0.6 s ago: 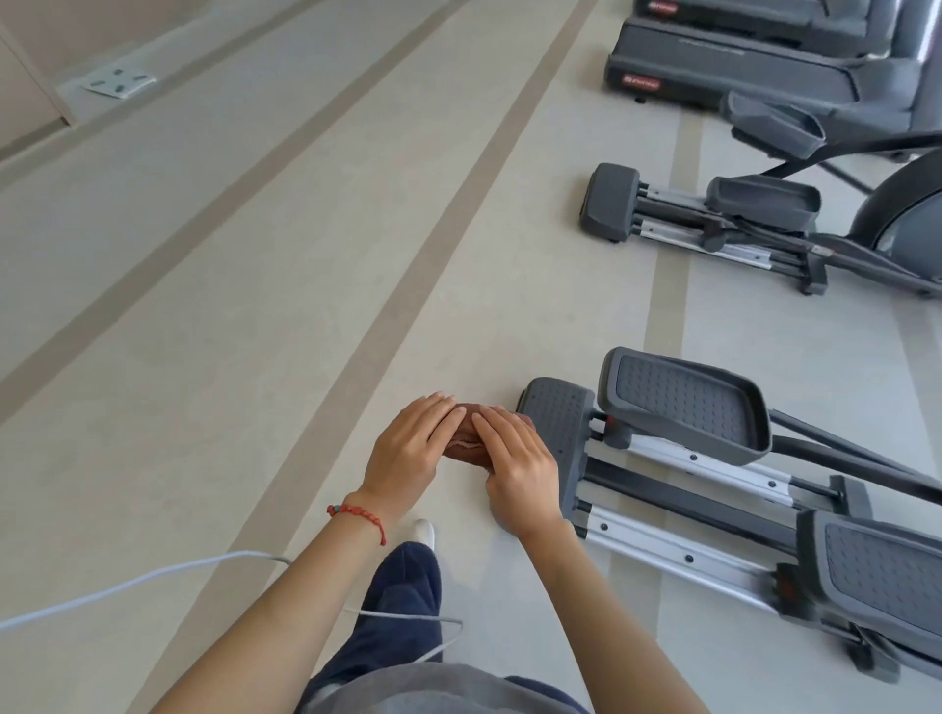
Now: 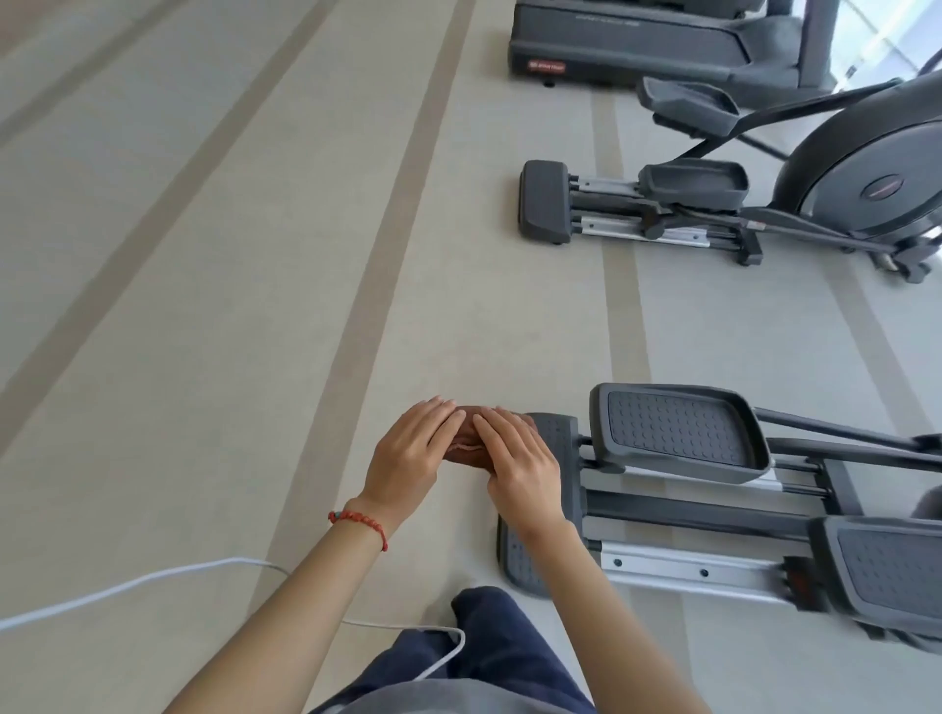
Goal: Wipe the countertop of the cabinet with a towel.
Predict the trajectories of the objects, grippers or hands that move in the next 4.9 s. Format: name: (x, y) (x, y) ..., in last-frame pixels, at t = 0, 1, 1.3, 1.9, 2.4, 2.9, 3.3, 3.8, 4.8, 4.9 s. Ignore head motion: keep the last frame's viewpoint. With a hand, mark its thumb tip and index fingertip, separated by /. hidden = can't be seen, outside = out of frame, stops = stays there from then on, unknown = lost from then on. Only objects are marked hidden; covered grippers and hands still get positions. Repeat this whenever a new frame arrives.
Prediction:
folded brown towel: (469, 436) (467, 221) (446, 164) (413, 119) (383, 112) (328, 130) (263, 146) (129, 156) outside outside
left hand: (433, 414)/(452, 406) (448, 203)/(454, 205) (422, 142)/(434, 152) (390, 94)/(396, 108) (359, 93)/(361, 109) (307, 120)/(304, 134) (246, 152)/(239, 152) (102, 169)/(105, 165) outside outside
right hand: (509, 443)/(480, 416) (493, 226)/(473, 213) (472, 168)/(453, 158) (436, 127)/(414, 112) (398, 108)/(377, 107) (340, 118)/(317, 127) (276, 130)/(251, 142) (149, 142)/(114, 145) outside outside

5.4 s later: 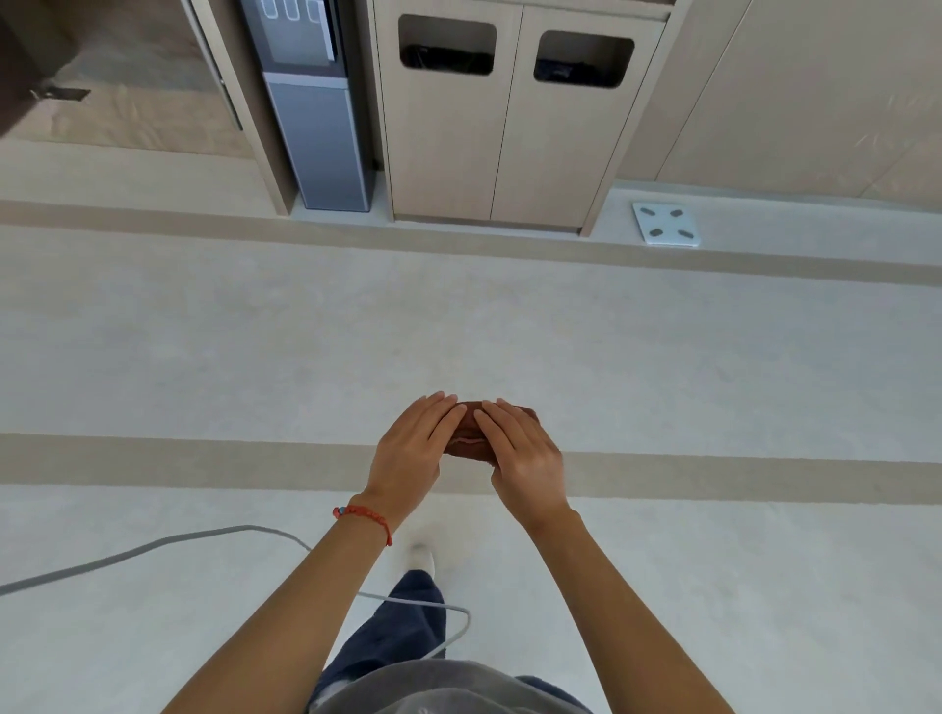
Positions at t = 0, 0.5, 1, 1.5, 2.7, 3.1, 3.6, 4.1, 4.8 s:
folded brown towel: (471, 430) (453, 289) (476, 169) (469, 108) outside outside outside outside outside
left hand: (427, 437)/(453, 407) (424, 300)/(437, 272) (450, 173)/(463, 153) (450, 124)/(457, 92) (444, 5)/outside outside outside outside outside
right hand: (509, 437)/(478, 414) (481, 289)/(459, 275) (502, 170)/(482, 158) (487, 121)/(475, 95) outside outside outside outside outside

